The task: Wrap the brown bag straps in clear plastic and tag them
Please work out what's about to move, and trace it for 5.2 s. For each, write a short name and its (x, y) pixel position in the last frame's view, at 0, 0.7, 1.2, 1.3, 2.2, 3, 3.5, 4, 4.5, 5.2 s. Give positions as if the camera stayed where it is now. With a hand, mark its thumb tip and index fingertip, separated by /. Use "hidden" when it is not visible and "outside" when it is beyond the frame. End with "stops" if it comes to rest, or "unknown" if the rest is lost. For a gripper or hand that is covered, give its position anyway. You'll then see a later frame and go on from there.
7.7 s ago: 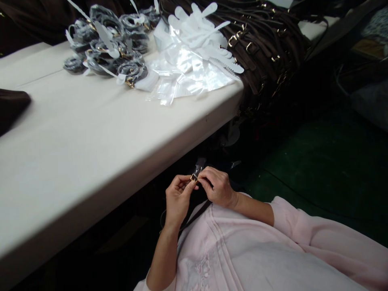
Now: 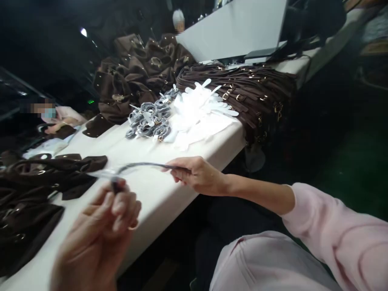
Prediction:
brown bag strap with gold buckle: (145, 165) (193, 203) (194, 206) (195, 208) (185, 217) (193, 202) (180, 212) (164, 220) (191, 218) (209, 237)
clear plastic sleeve: (142, 165) (193, 201) (195, 203) (196, 206) (188, 217) (190, 201) (179, 211) (182, 231) (197, 224) (209, 235)
left hand: (111, 204)/(116, 187) (190, 225)/(197, 235) (181, 236)/(195, 215) (174, 230)/(196, 215) (162, 210)/(165, 203) (185, 219)/(193, 212) (160, 231)/(156, 225) (146, 235)/(154, 227) (195, 221)/(198, 212) (209, 253)/(219, 249)
right hand: (173, 173)/(162, 172) (205, 180)/(190, 179) (208, 178)/(195, 179) (210, 179)/(197, 180) (189, 233)/(185, 217) (198, 213)/(196, 224) (201, 226)/(196, 219) (199, 233)/(198, 245) (200, 226)/(201, 246) (202, 228)/(213, 229)

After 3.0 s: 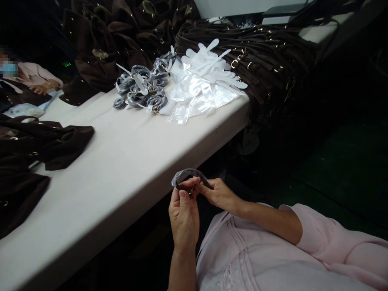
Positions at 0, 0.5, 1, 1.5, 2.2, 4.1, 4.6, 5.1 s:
brown bag strap with gold buckle: (190, 174) (177, 182) (160, 189) (188, 189) (204, 205) (174, 209) (178, 181) (215, 218)
clear plastic sleeve: (188, 173) (176, 181) (179, 199) (195, 194) (204, 204) (172, 207) (180, 181) (215, 218)
left hand: (182, 189)/(190, 183) (157, 199)/(153, 193) (142, 202)/(150, 195) (192, 191)/(196, 183) (203, 218)/(213, 215) (149, 243)/(168, 200) (181, 187)/(189, 177) unknown
right hand: (195, 184)/(192, 195) (198, 196)/(192, 190) (196, 201)/(193, 212) (199, 195)/(198, 212) (199, 197)/(209, 199) (200, 194)/(194, 201) (205, 210)/(210, 198) (207, 200)/(214, 197)

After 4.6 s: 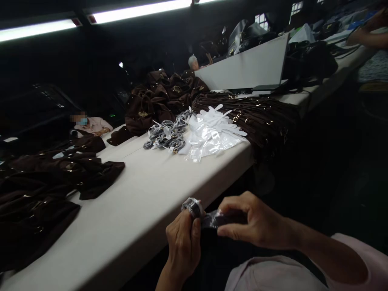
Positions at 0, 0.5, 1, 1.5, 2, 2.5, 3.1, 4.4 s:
brown bag strap with gold buckle: (195, 210) (228, 250) (190, 217) (198, 204) (215, 245) (181, 223) (183, 224) (225, 264)
clear plastic sleeve: (196, 210) (228, 250) (190, 216) (198, 203) (215, 245) (180, 223) (182, 224) (226, 260)
right hand: (218, 235)/(221, 227) (220, 228)/(226, 231) (220, 232)/(208, 222) (217, 226)/(222, 235) (212, 230)/(222, 236) (201, 241)/(194, 226) (212, 228)/(212, 257) (230, 234)/(238, 243)

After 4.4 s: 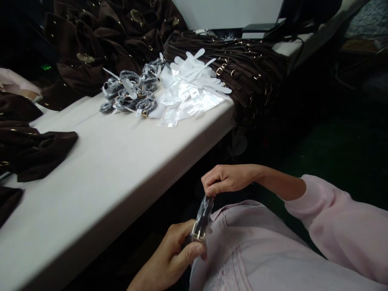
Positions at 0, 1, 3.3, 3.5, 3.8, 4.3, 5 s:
brown bag strap with gold buckle: (201, 222) (154, 188) hidden hidden hidden hidden (193, 204)
clear plastic sleeve: (202, 218) (154, 188) hidden hidden hidden hidden (194, 202)
white serrated plastic tag: hidden hidden hidden hidden (182, 42) (192, 147) (220, 212)
left hand: (205, 244)/(206, 254) (164, 194)/(167, 185) unknown
right hand: (207, 197)/(215, 202) (188, 198)/(191, 213) (204, 66)/(206, 63) (196, 58)/(202, 62) (188, 65)/(194, 77) (201, 166)/(204, 165) (218, 207)/(223, 213)

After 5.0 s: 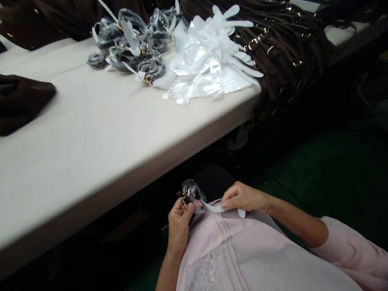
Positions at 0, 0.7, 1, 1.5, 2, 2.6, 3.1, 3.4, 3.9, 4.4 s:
brown bag strap with gold buckle: (192, 195) (195, 195) (194, 196) (197, 196) (198, 195) (200, 193) (207, 198) (206, 195) (203, 194) (205, 188)
clear plastic sleeve: (193, 193) (194, 191) (194, 193) (197, 193) (197, 191) (200, 190) (207, 195) (205, 192) (203, 190) (205, 186)
white serrated plastic tag: (221, 209) (211, 196) (204, 197) (214, 196) (206, 196) (197, 196) (202, 200) (197, 197) (202, 197) (222, 197)
left hand: (193, 201)/(195, 197) (200, 203)/(198, 200) (200, 205)/(198, 200) (202, 208)/(199, 200) (205, 208)/(202, 198) (207, 207)/(204, 201) (214, 212)/(212, 207) (210, 207)/(190, 187) (207, 205)/(205, 201) (211, 199)/(211, 195)
right hand: (220, 204)/(222, 209) (207, 199)/(210, 204) (205, 196)/(203, 202) (206, 203)/(203, 205) (206, 206)/(202, 204) (206, 199)/(203, 201) (209, 206)/(213, 210) (212, 203)/(209, 206) (215, 209)/(207, 207) (217, 201)/(214, 200)

